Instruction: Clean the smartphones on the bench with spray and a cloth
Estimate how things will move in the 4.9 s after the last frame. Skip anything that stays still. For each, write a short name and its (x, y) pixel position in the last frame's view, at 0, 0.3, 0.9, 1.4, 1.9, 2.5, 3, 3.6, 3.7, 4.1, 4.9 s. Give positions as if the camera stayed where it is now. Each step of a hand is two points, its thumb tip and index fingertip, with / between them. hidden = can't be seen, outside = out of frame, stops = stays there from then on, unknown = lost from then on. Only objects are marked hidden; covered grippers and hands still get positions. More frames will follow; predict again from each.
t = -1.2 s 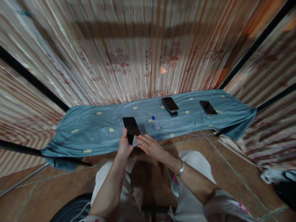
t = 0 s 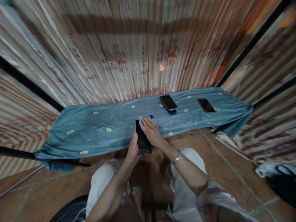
lavender smartphone: (143, 138) (139, 135) (129, 131) (133, 131) (139, 132) (139, 129) (147, 136) (151, 143) (150, 144) (147, 144) (140, 141)
small grey cleaning cloth: (142, 123) (138, 127) (130, 144) (146, 136) (148, 136) (143, 130) (147, 123) (149, 122) (148, 122) (148, 121) (145, 125)
right hand: (144, 127)/(140, 120) (140, 133)/(136, 126) (136, 150)/(128, 144) (144, 132)/(143, 135) (143, 133)/(143, 133) (143, 133)/(139, 127) (148, 128)/(146, 118) (150, 123)/(146, 124) (149, 124)/(145, 124) (149, 124)/(145, 118) (146, 130)/(144, 119)

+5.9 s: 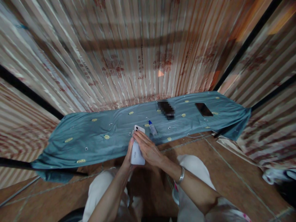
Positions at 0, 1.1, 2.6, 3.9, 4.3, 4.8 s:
small grey cleaning cloth: (134, 133) hidden hidden hidden hidden (131, 153)
left hand: (134, 139)/(139, 135) (131, 136)/(142, 138) (137, 139)/(145, 140) (134, 138)/(143, 137) (134, 138)/(141, 134) unknown
right hand: (140, 145)/(132, 134) (144, 141)/(137, 132) (145, 140)/(137, 129) (146, 138)/(141, 128) (142, 145)/(134, 135) (138, 156)/(127, 150)

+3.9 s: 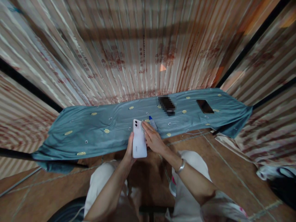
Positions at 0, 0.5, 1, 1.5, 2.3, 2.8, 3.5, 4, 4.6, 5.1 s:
lavender smartphone: (139, 139) (139, 138) hidden hidden (134, 133) (142, 138) (145, 142) (145, 139) (145, 140) (148, 142)
small grey cleaning cloth: hidden hidden (131, 147) (130, 147) (136, 136) (140, 130) (150, 128) (152, 128) (151, 133) (150, 134)
right hand: (145, 132)/(140, 123) (141, 139)/(133, 130) (137, 150)/(126, 144) (138, 154)/(128, 149) (143, 150)/(132, 142) (146, 139)/(138, 128) (151, 126)/(147, 120) (149, 126)/(146, 127) (148, 128)/(147, 130) (146, 131)/(147, 133)

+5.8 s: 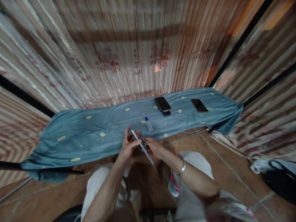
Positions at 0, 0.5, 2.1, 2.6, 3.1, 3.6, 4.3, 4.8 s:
lavender smartphone: (142, 147) (131, 140) (143, 146) (145, 137) (148, 139) (151, 142) (148, 139) (151, 137)
small grey cleaning cloth: (143, 142) (140, 155) (143, 141) (148, 132) (152, 129) (152, 127) (156, 123) (159, 120)
left hand: (140, 140)/(129, 126) (129, 133)/(119, 125) (141, 137)/(131, 129) (135, 135)/(147, 136) (141, 139)/(155, 145) (145, 139)/(156, 146) (141, 137)/(155, 141) (144, 137)/(157, 141)
right hand: (139, 141)/(139, 144) (137, 149)/(138, 154) (144, 138)/(145, 142) (148, 127)/(147, 131) (154, 122)/(153, 125) (154, 125)/(149, 125) (160, 121)/(157, 122) (161, 121)/(157, 117)

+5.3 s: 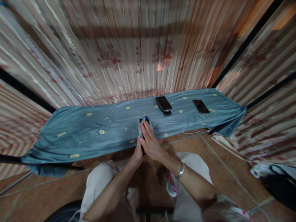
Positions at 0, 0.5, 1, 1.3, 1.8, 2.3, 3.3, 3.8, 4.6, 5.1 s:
lavender smartphone: (144, 136) (133, 130) (124, 128) (129, 128) (143, 134) (140, 134) (149, 146) (146, 141) (140, 133) (135, 131)
small grey cleaning cloth: (142, 128) (132, 140) (133, 141) (137, 136) (144, 124) (135, 132) (149, 126) (154, 125) (146, 128) (143, 136)
left hand: (139, 137)/(144, 131) (127, 132)/(140, 134) (117, 129)/(132, 127) (125, 130)/(136, 127) (137, 135)/(146, 132) (135, 137)/(142, 134) (144, 142)/(153, 151) (139, 140)/(153, 147) (131, 133)/(141, 130) (126, 130)/(135, 127)
right hand: (140, 139)/(142, 123) (138, 149)/(129, 138) (140, 149)/(131, 138) (142, 143)/(135, 132) (147, 130)/(144, 119) (141, 140)/(132, 131) (150, 127)/(146, 128) (154, 122)/(153, 126) (145, 127)/(145, 133) (141, 132)/(138, 135)

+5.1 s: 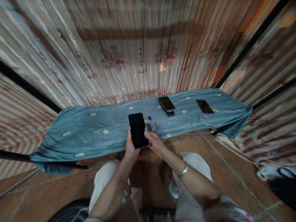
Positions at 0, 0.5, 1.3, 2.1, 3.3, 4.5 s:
lavender smartphone: (139, 131) (142, 130) (133, 136) (126, 130) (137, 137) (147, 153)
small grey cleaning cloth: (147, 136) (151, 134) (148, 141) (138, 156) (134, 147) (152, 131)
left hand: (130, 130)/(138, 127) (134, 128)/(144, 126) (127, 125)/(134, 124) (132, 126)/(124, 122) (129, 130)/(141, 132) (143, 135)/(156, 142)
right hand: (145, 132)/(142, 135) (148, 132)/(146, 136) (144, 137)/(142, 140) (137, 145)/(134, 150) (135, 153)/(130, 139) (151, 130)/(149, 133)

